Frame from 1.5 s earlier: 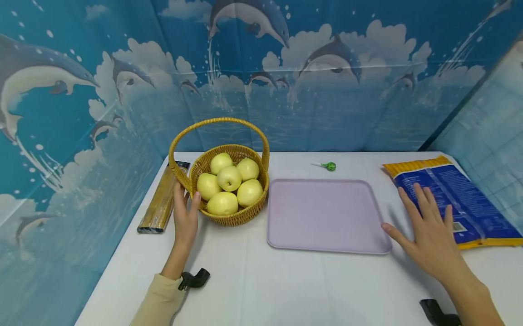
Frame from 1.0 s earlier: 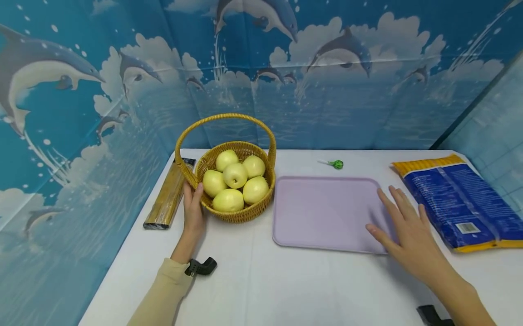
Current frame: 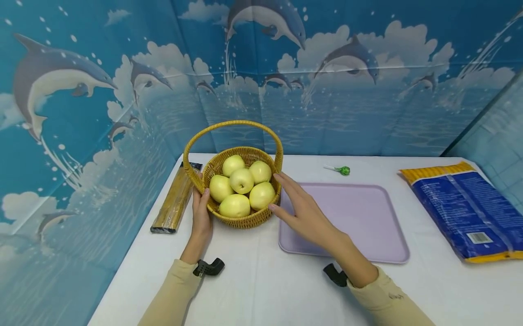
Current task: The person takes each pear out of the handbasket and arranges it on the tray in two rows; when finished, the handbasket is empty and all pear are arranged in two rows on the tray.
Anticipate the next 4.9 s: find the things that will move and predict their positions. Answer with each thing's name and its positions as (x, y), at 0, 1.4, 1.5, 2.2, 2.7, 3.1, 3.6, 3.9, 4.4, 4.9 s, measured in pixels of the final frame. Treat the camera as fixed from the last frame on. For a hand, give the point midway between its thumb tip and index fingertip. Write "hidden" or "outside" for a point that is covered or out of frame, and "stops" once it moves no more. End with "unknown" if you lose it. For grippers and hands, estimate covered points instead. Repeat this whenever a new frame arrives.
yellow-green pear: (242, 181) (241, 180) (240, 181) (241, 181) (254, 190) (281, 184) (297, 187) (296, 191) stops
right hand: (280, 190) (246, 179) (246, 179) (244, 179) (258, 188) (285, 182) (302, 184) (300, 188) (298, 191) (300, 185)

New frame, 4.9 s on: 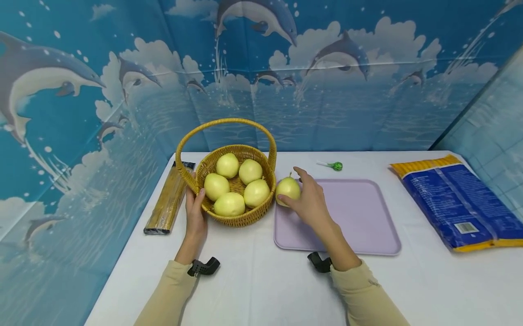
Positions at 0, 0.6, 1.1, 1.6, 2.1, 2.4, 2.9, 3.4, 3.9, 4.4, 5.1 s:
yellow-green pear: (230, 205) (230, 205) (230, 205) (227, 205) (227, 205) (226, 205) (229, 199) (246, 197) (272, 187) (300, 175) (329, 186)
right hand: (294, 181) (266, 186) (238, 192) (236, 200) (234, 205) (233, 205) (234, 195) (254, 192) (283, 182) (312, 169) (340, 180)

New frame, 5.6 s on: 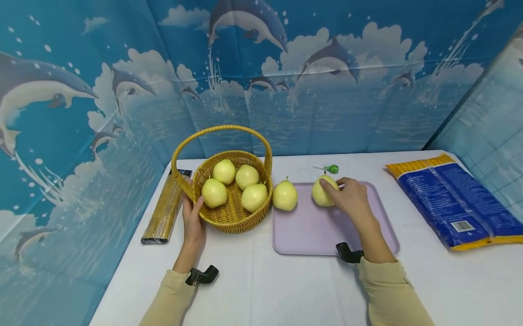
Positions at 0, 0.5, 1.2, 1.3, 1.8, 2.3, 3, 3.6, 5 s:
right hand: (338, 183) (332, 186) (339, 179) (339, 179) (332, 185) (334, 180) (288, 183) (239, 188) (219, 193)

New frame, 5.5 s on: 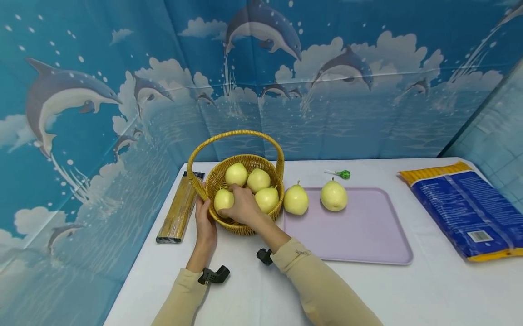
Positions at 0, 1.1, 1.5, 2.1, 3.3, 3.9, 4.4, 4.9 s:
yellow-green pear: (225, 201) (262, 197) (294, 194) (349, 177) (379, 192) stops
right hand: (232, 199) (269, 195) (302, 193) (356, 174) (387, 191) (389, 181) (361, 176) (325, 187)

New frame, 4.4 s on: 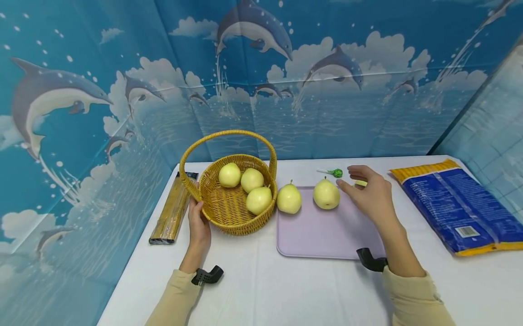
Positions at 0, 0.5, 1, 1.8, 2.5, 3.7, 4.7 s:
yellow-green pear: (259, 200) (259, 200) (259, 200) (253, 200) (234, 210) (241, 202) (283, 230)
right hand: (352, 175) (317, 185) (279, 194) (258, 199) (238, 207) (245, 200) (286, 227)

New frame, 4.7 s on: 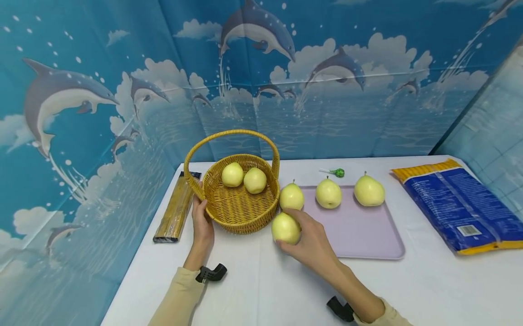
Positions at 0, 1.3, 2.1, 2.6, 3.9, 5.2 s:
yellow-green pear: (286, 229) (295, 235) stops
yellow-green pear: (255, 180) (255, 180) (255, 180) (255, 180) (253, 181) (246, 192)
right hand: (289, 226) (298, 228) (298, 225) (285, 202) (257, 176) (252, 188)

